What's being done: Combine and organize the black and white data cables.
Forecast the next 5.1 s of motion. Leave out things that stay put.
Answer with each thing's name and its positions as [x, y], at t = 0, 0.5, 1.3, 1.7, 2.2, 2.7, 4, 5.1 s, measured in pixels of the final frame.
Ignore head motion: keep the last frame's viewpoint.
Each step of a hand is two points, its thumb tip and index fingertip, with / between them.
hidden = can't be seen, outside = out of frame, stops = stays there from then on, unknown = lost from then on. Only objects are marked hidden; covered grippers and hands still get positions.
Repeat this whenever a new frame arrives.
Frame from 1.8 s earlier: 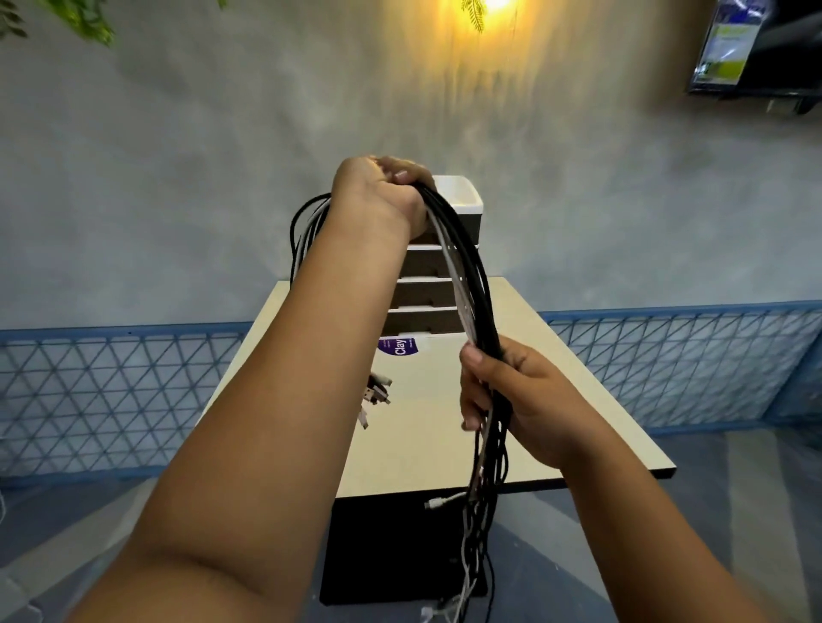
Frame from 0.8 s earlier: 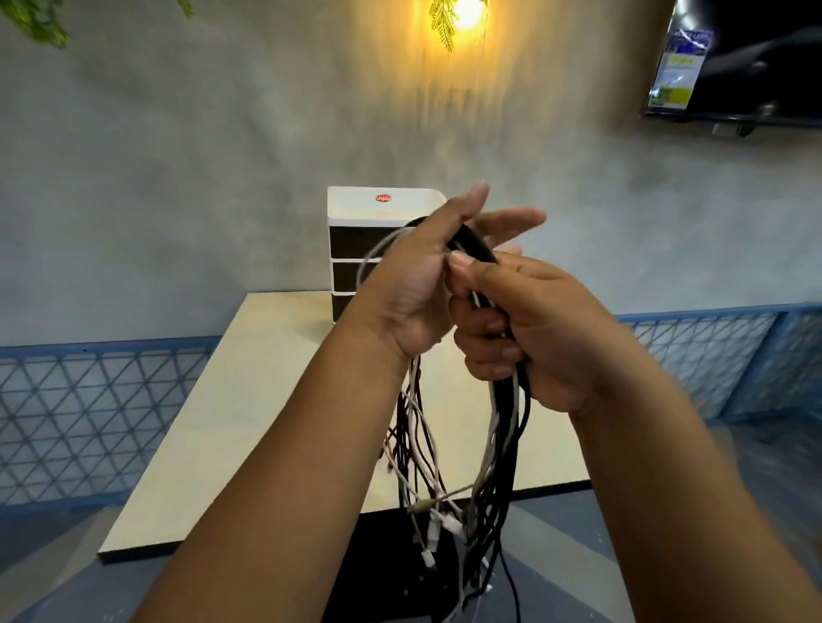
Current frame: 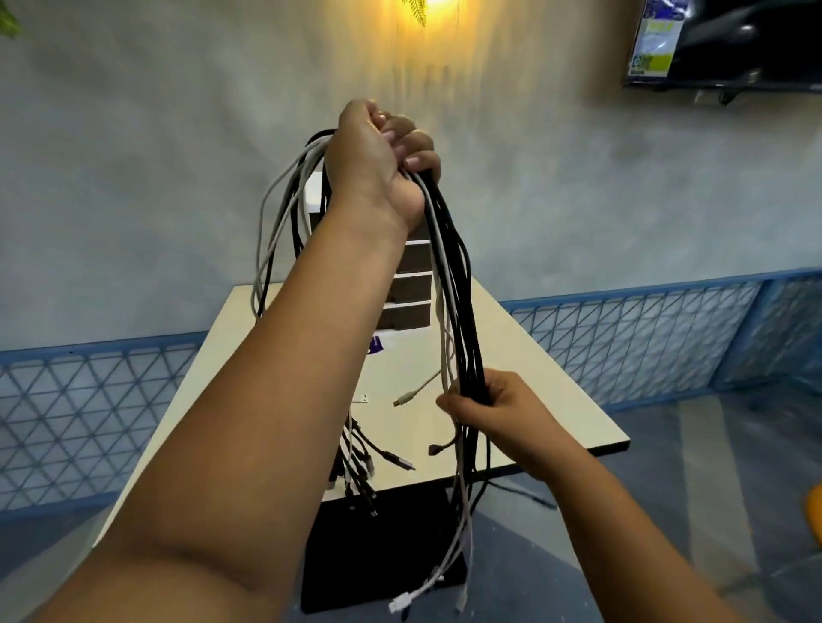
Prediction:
bundle of black and white data cables: [434, 212] [412, 201] [400, 201] [394, 202] [412, 209] [408, 202] [413, 221] [416, 212]
left hand: [392, 117]/[378, 125] [359, 110]/[342, 114] [344, 124]/[326, 130] [338, 126]/[320, 131] [367, 130]/[345, 135] [363, 128]/[342, 131] [366, 137]/[348, 147] [372, 140]/[355, 144]
right hand: [438, 400]/[447, 410] [449, 467]/[445, 463] [491, 433]/[497, 436] [507, 406]/[501, 441] [478, 402]/[452, 377] [421, 438]/[429, 442] [432, 431]/[431, 433] [449, 477]/[449, 474]

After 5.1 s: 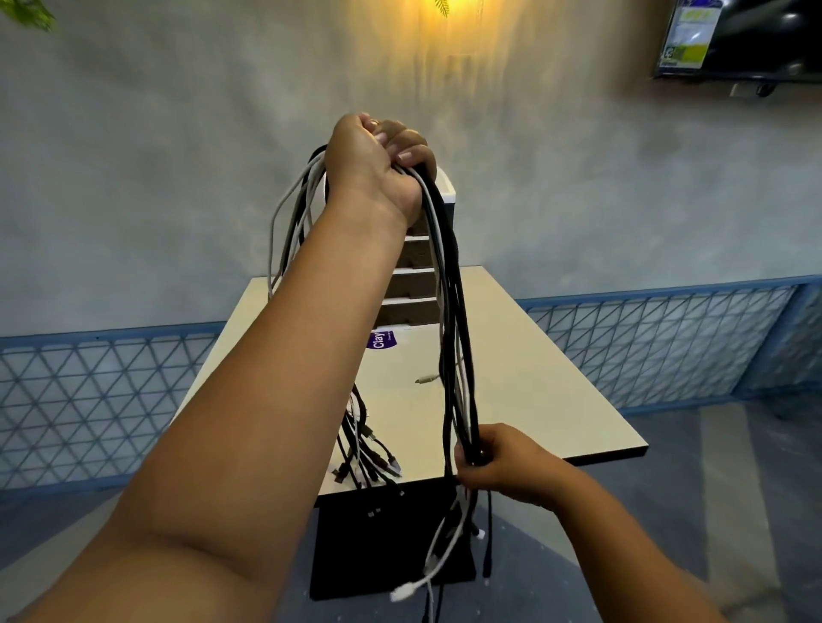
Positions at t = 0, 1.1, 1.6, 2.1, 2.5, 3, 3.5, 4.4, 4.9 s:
bundle of black and white data cables: [433, 206] [436, 215] [486, 251] [514, 274] [511, 292] [493, 342] [584, 268] [494, 377] [508, 321]
left hand: [390, 132]/[372, 135] [396, 133]/[375, 140] [448, 169]/[438, 180] [492, 207]/[504, 243] [479, 232]/[529, 265] [475, 407]/[446, 299] [492, 466]/[477, 493] [489, 385]/[458, 401] [466, 396]/[450, 401]
right hand: [459, 475]/[460, 473] [487, 441]/[484, 372] [468, 311]/[459, 303] [507, 315]/[494, 309] [505, 302]/[493, 315] [480, 351]/[508, 378] [597, 276]/[617, 310] [492, 418]/[478, 361] [517, 342]/[521, 362]

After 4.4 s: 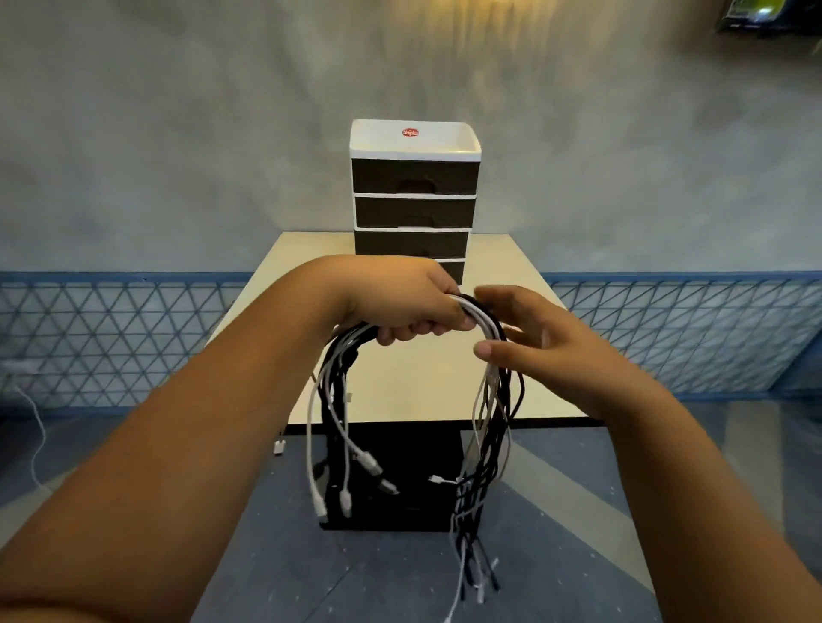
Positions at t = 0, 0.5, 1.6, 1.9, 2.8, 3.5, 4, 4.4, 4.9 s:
bundle of black and white data cables: [478, 312] [491, 255] [522, 364] [505, 369] [421, 361] [420, 353] [456, 291] [399, 363] [345, 402]
left hand: [473, 319]/[441, 330] [446, 323]/[431, 326] [447, 315]/[432, 338] [481, 273]/[477, 292] [393, 216]/[402, 232] [418, 223]/[430, 240] [397, 147]/[389, 164] [293, 167]/[292, 179] [354, 216]/[354, 240]
right hand: [472, 350]/[469, 301] [499, 277]/[497, 292] [523, 442]/[517, 436] [515, 349]/[528, 279] [446, 359]/[443, 396] [431, 333]/[447, 340] [423, 360]/[436, 371] [420, 470]/[431, 472] [407, 496]/[431, 493]

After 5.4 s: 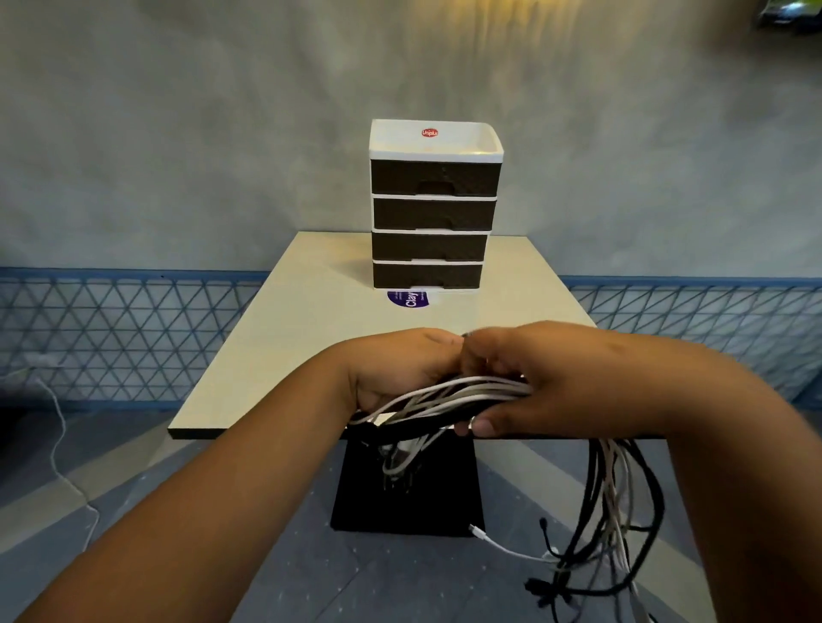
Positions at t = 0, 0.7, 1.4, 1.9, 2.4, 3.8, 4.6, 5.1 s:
bundle of black and white data cables: [450, 405] [486, 387] [506, 350] [458, 296] [421, 291] [495, 398] [475, 383] [489, 351]
left hand: [476, 359]/[487, 388] [477, 399]/[476, 381] [492, 299]/[469, 311] [426, 219]/[412, 233] [391, 215]/[382, 236] [472, 302]/[506, 348] [469, 344]/[458, 341] [468, 318]/[486, 309]
right hand: [462, 425]/[463, 395] [494, 390]/[477, 350] [508, 305]/[518, 302] [473, 382]/[465, 397] [445, 394]/[457, 413] [457, 375]/[468, 335] [520, 354]/[481, 308] [505, 316]/[493, 297]

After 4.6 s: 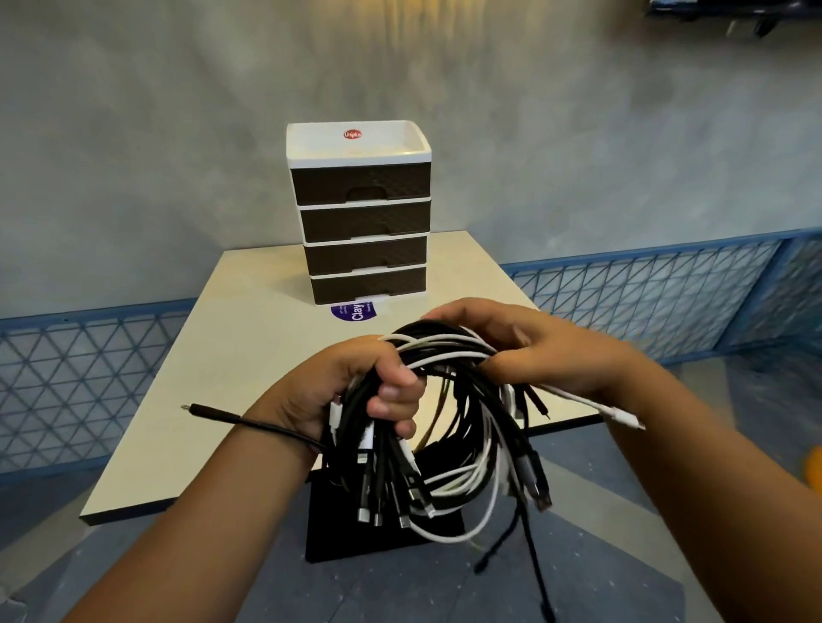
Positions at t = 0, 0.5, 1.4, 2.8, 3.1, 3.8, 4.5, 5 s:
bundle of black and white data cables: [430, 424] [440, 386] [400, 383] [403, 389] [407, 391] [411, 367] [411, 351] [392, 281]
left hand: [416, 387]/[404, 382] [412, 356]/[431, 340] [388, 344]/[394, 335] [390, 339]/[389, 328] [399, 347]/[399, 340] [398, 340]/[394, 339] [412, 318]/[408, 308] [402, 246]/[393, 237]
right hand: [474, 380]/[427, 332] [452, 341]/[437, 322] [409, 318]/[403, 291] [444, 326]/[421, 320] [436, 328]/[435, 330] [500, 300]/[501, 288] [401, 332]/[386, 349] [417, 269]/[402, 285]

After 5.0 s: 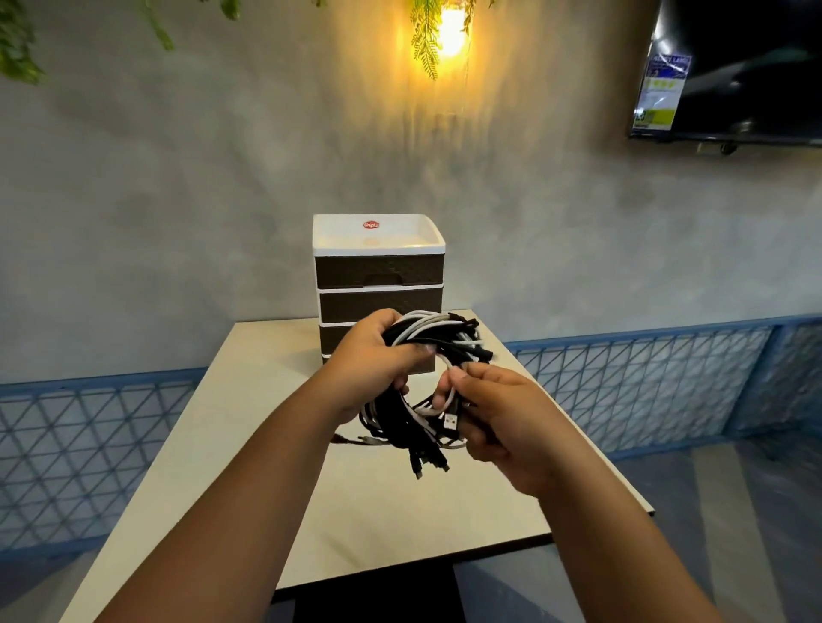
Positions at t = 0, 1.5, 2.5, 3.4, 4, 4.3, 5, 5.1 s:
bundle of black and white data cables: [424, 383] [444, 321] [415, 383] [406, 368] [413, 402] [439, 402] [456, 420] [457, 420]
left hand: [433, 347]/[422, 336] [443, 270]/[444, 260] [423, 345]/[428, 332] [403, 332]/[408, 322] [428, 359]/[430, 348] [403, 281]/[397, 295] [364, 380]/[351, 355] [363, 378]/[363, 355]
right hand: [450, 374]/[436, 390] [501, 307]/[470, 286] [438, 334]/[424, 341] [513, 286]/[500, 259] [419, 382]/[428, 348] [460, 362]/[460, 355] [490, 387]/[490, 381] [492, 385]/[493, 380]

